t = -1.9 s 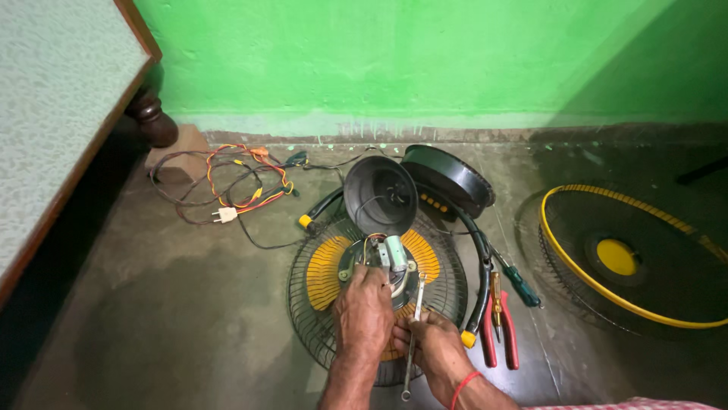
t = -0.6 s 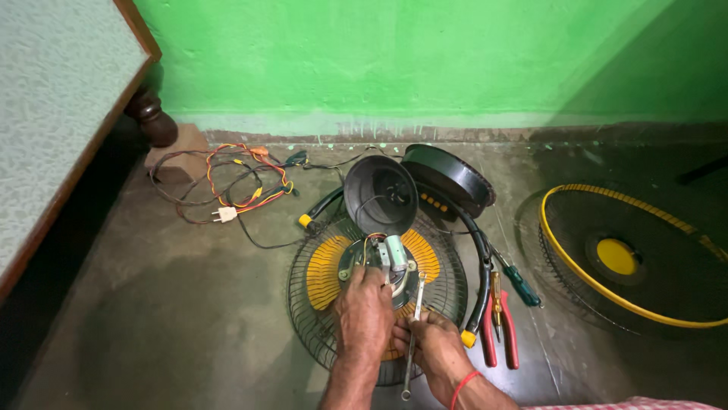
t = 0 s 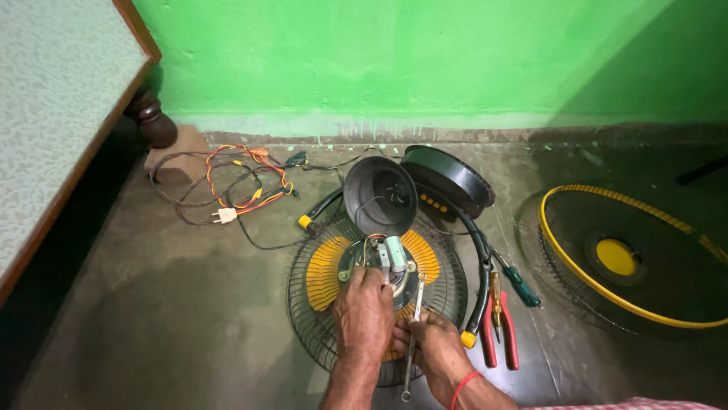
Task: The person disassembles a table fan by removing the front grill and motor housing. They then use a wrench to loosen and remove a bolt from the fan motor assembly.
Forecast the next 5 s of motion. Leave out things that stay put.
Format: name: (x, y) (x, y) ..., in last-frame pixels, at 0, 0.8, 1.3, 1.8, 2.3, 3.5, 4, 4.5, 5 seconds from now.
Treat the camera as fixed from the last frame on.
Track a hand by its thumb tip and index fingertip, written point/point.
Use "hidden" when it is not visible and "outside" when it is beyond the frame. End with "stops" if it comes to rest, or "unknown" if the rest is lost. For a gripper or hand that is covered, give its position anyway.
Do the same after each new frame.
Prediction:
silver ring wrench: (413, 337) (413, 336) (413, 336) (413, 337) (412, 337) (405, 323) (389, 351) stops
right hand: (412, 322)/(406, 320) (412, 320)/(403, 316) (411, 320)/(404, 319) (413, 322)/(403, 317) (411, 322)/(405, 320) (412, 309)/(411, 309) (396, 302)/(391, 283) stops

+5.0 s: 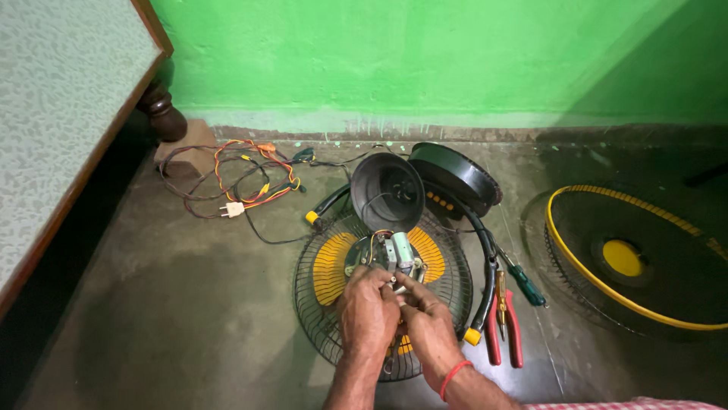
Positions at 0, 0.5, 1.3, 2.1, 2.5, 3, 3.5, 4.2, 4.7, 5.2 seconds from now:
small metal bolt: (392, 280) (394, 283) (406, 286) hidden hidden hidden hidden (447, 312) hidden hidden
left hand: (385, 288)/(390, 280) (388, 284)/(392, 279) (401, 288)/(404, 285) (387, 279)/(391, 275) (387, 280)/(392, 274) (388, 277)/(391, 276) (389, 278)/(393, 275) (429, 300)/(428, 300) (438, 343)/(453, 303) (433, 345)/(451, 299)
right hand: (398, 297)/(395, 276) (398, 298)/(396, 276) (410, 286)/(405, 286) (421, 310)/(417, 311) (419, 309)/(416, 311) (420, 310)/(417, 309) (423, 309)/(420, 308) (454, 324)/(450, 320) (462, 322)/(457, 319) (465, 331)/(461, 329)

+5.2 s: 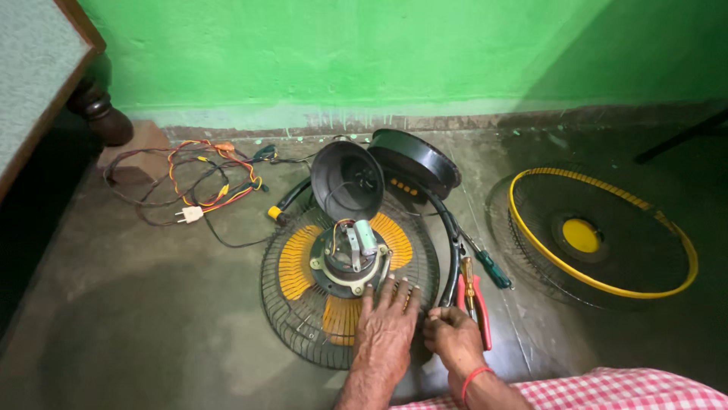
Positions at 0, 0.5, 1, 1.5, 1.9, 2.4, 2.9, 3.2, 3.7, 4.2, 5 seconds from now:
silver ring wrench: (384, 274) (384, 274) (384, 274) (384, 274) (384, 274) (384, 274) (369, 299) (374, 301) (391, 303) (300, 328) (256, 301)
left hand: (398, 334)/(413, 288) (406, 337)/(410, 286) (404, 323)/(407, 296) (408, 311)/(411, 295) (372, 283)/(372, 278) (377, 320)/(364, 306) (364, 318)/(367, 314) (371, 318)/(368, 312) (383, 325)/(387, 321) (320, 267)/(324, 265) (307, 266)/(311, 259)
right hand: (431, 317)/(427, 316) (434, 317)/(430, 316) (443, 346)/(440, 336) (447, 347)/(441, 338) (434, 341)/(436, 337) (424, 329)/(426, 327) (404, 317)/(406, 314) (400, 302)/(395, 311) (400, 289)/(394, 295) (344, 303)/(341, 315) (345, 308)/(346, 291)

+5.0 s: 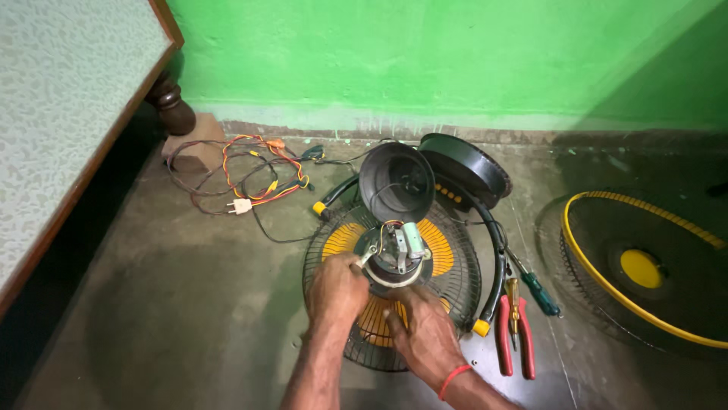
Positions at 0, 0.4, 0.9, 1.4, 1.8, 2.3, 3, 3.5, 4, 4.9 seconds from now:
silver ring wrench: (336, 292) (319, 276) (321, 280) (322, 291) (327, 296) (367, 306) (321, 291) (311, 270) (304, 265) (359, 309)
left hand: (354, 266)/(358, 259) (347, 256)/(355, 253) (354, 263)/(365, 245) (360, 266)/(364, 249) (365, 269)/(365, 248) (379, 274)/(372, 252) (358, 262)/(362, 247) (347, 258)/(365, 242) (346, 257)/(366, 246) (385, 275)/(378, 272)
right hand: (390, 313)/(391, 296) (404, 307)/(427, 264) (395, 280)/(424, 235) (384, 275)/(424, 231) (386, 275)/(426, 237) (387, 272)/(427, 235) (387, 274)/(427, 235) (387, 276)/(419, 239) stops

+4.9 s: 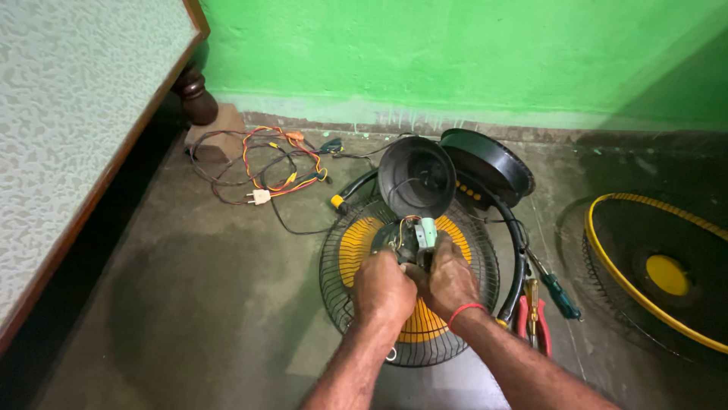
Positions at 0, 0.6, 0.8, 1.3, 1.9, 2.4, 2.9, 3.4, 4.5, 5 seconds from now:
silver ring wrench: (391, 300) (384, 299) (358, 281) (338, 261) (337, 248) (339, 249) (339, 240) (340, 252) (396, 300) (344, 263)
left hand: (403, 271)/(396, 268) (385, 267)/(393, 261) (369, 253)/(373, 246) (365, 252)/(378, 248) (362, 251)/(374, 243) (364, 251)/(378, 240) (364, 253)/(380, 235) (367, 254)/(378, 243) (404, 263)/(403, 267) (370, 253)/(382, 250)

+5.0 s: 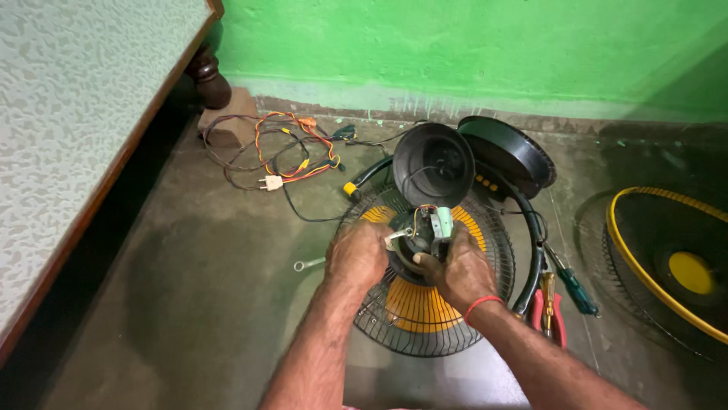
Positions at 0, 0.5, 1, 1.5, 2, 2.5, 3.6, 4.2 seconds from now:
silver ring wrench: (354, 249) (348, 239) (348, 235) (386, 286) (412, 294) (355, 252) (349, 231) (349, 238)
left hand: (380, 240)/(393, 237) (378, 238)/(384, 237) (381, 237)/(388, 233) (402, 264)/(400, 258) (410, 259)/(417, 261) (379, 238)/(388, 228) (378, 233)/(387, 228) (379, 236)/(383, 236)

